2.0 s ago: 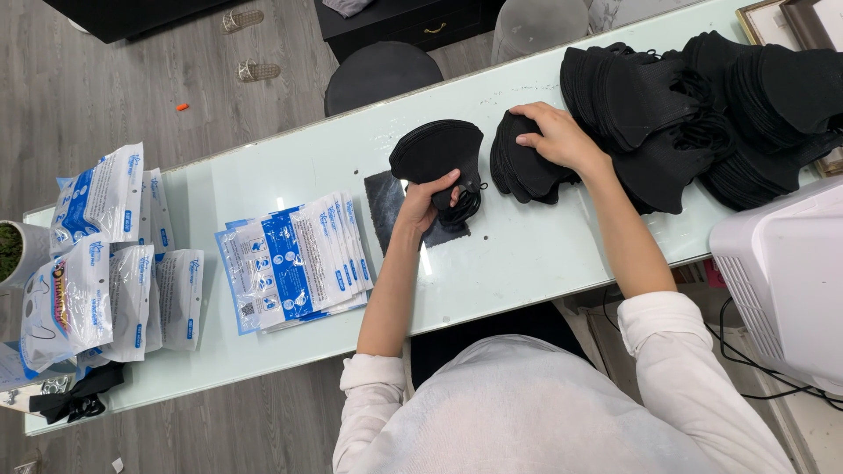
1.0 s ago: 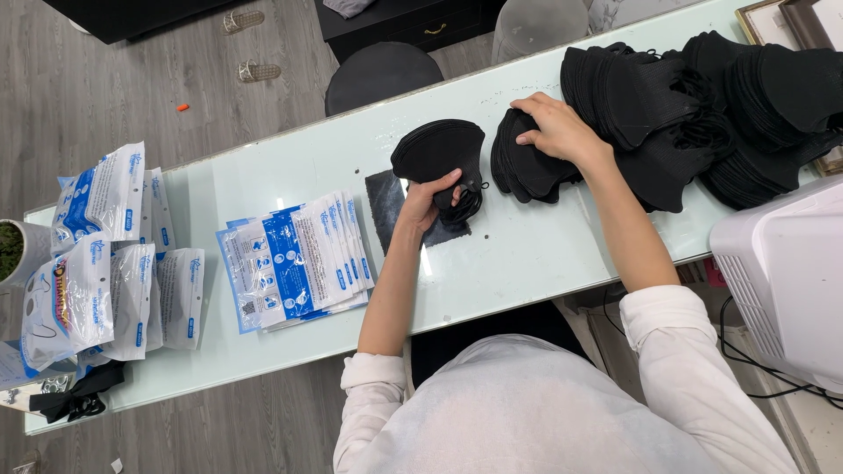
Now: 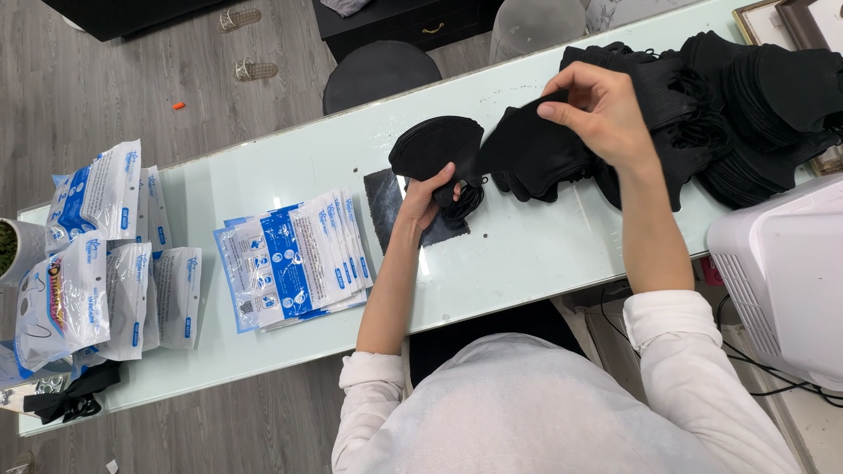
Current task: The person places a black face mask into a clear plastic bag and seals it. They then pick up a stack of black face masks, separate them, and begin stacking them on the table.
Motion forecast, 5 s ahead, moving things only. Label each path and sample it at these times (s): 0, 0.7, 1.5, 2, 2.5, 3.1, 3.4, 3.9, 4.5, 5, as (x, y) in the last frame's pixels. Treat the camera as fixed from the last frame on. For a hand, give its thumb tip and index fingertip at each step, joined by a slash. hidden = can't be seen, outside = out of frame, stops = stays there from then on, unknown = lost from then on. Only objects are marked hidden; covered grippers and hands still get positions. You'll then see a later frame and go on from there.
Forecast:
black face mask: (527, 140) (447, 152) hidden hidden hidden hidden hidden hidden hidden hidden
black face mask: hidden (539, 150) (539, 150) (533, 152) (544, 146) (450, 154) (444, 153) hidden hidden hidden
left hand: (456, 165)/(455, 160) (440, 157)/(453, 147) (468, 182)/(465, 179) (466, 180)/(462, 177) (466, 176)/(461, 178) (411, 149)/(456, 151) (448, 159)/(461, 150) (468, 185)/(465, 170) (468, 184)/(464, 177) (466, 182)/(463, 177)
right hand: (535, 108)/(546, 98) (475, 130)/(480, 120) (516, 122)/(507, 94) (527, 139)/(522, 105) (553, 122)/(547, 117) (480, 129)/(480, 119) (475, 125)/(468, 110) (456, 141)/(454, 114) (528, 141)/(520, 106) (527, 140)/(524, 116)

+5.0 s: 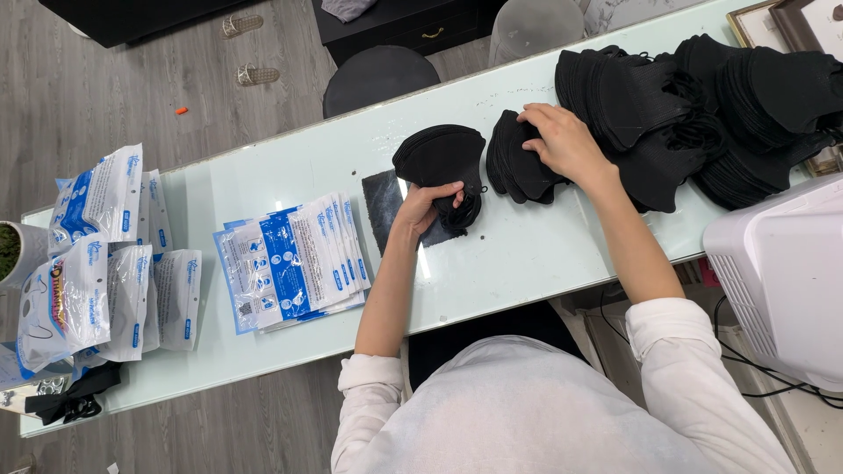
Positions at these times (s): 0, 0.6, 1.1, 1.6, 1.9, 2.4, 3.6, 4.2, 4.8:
black face mask: (528, 157) (526, 151) (454, 163) (439, 162) hidden hidden hidden hidden hidden
black face mask: hidden hidden hidden (535, 151) (535, 151) (535, 151) (532, 149) (448, 161) (431, 154)
left hand: (464, 186)/(460, 181) (465, 182)/(460, 181) (407, 158)/(449, 153) (463, 185)/(463, 167) (467, 191)/(464, 182) (465, 190)/(462, 184) (459, 178)/(459, 170) (402, 164)/(444, 152) (423, 153)/(444, 153)
right hand: (524, 144)/(521, 120) (552, 113)/(552, 107) (480, 134)/(482, 126) (467, 145)/(466, 123) (465, 147)/(460, 121) (532, 147)/(520, 117) (560, 110)/(562, 106) (484, 138)/(482, 131) (465, 187)/(470, 138)

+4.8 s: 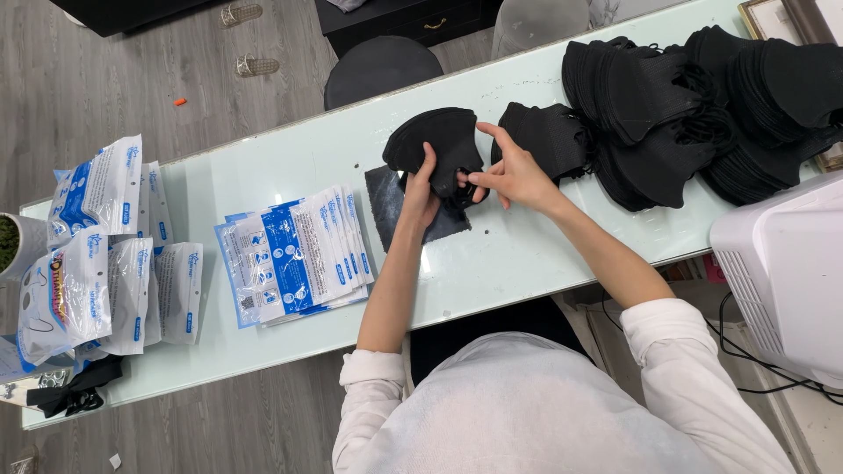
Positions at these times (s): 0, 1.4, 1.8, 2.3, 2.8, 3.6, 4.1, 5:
black face mask: (543, 138) (544, 131) (462, 150) (445, 149) hidden hidden hidden hidden
black face mask: hidden hidden hidden (547, 137) (547, 137) (534, 143) (527, 139) (443, 147)
left hand: (429, 145)/(449, 145) (452, 156)/(455, 155) (416, 143)/(440, 139) (446, 158)/(449, 145) (464, 180)/(460, 158) (463, 172)/(460, 175) (453, 160)/(455, 151) (444, 148)/(447, 134)
right hand: (471, 181)/(476, 130) (574, 91)/(573, 88) (499, 125)/(497, 117) (483, 126)/(479, 113) (473, 137)/(470, 104) (548, 123)/(539, 101) (543, 109)/(546, 95) (463, 133)/(487, 101)

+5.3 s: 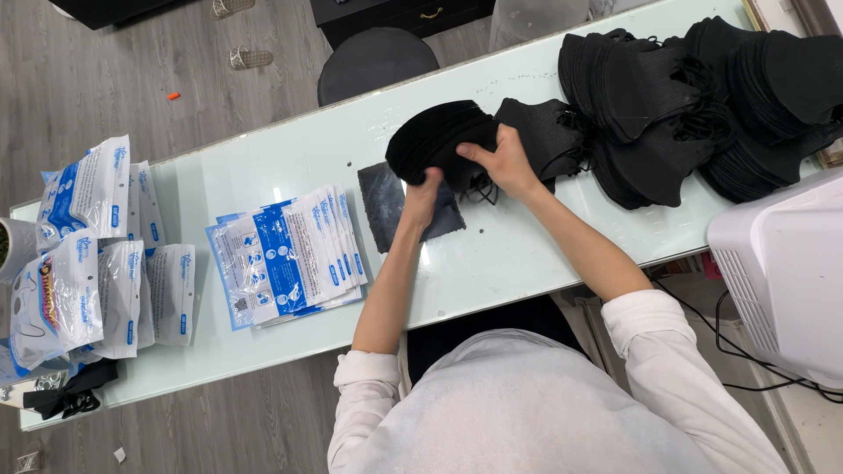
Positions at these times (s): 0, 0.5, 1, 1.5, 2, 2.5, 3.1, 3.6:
stack of black face masks: (440, 142) (432, 164) (440, 164) (443, 164) (442, 166) (444, 164) (445, 168) (436, 164)
left hand: (438, 167)/(426, 140) (395, 156)/(402, 123) (415, 158)/(419, 130) (427, 164)/(422, 137) (446, 165)/(442, 137) (448, 169)/(428, 137) (443, 168)/(426, 141) (432, 156)/(411, 126)
right hand: (456, 144)/(457, 131) (436, 175)/(439, 141) (433, 174)/(445, 121) (437, 170)/(442, 130) (433, 177)/(440, 123) (434, 190)/(437, 138) (437, 189)/(443, 169) (428, 179)/(427, 162)

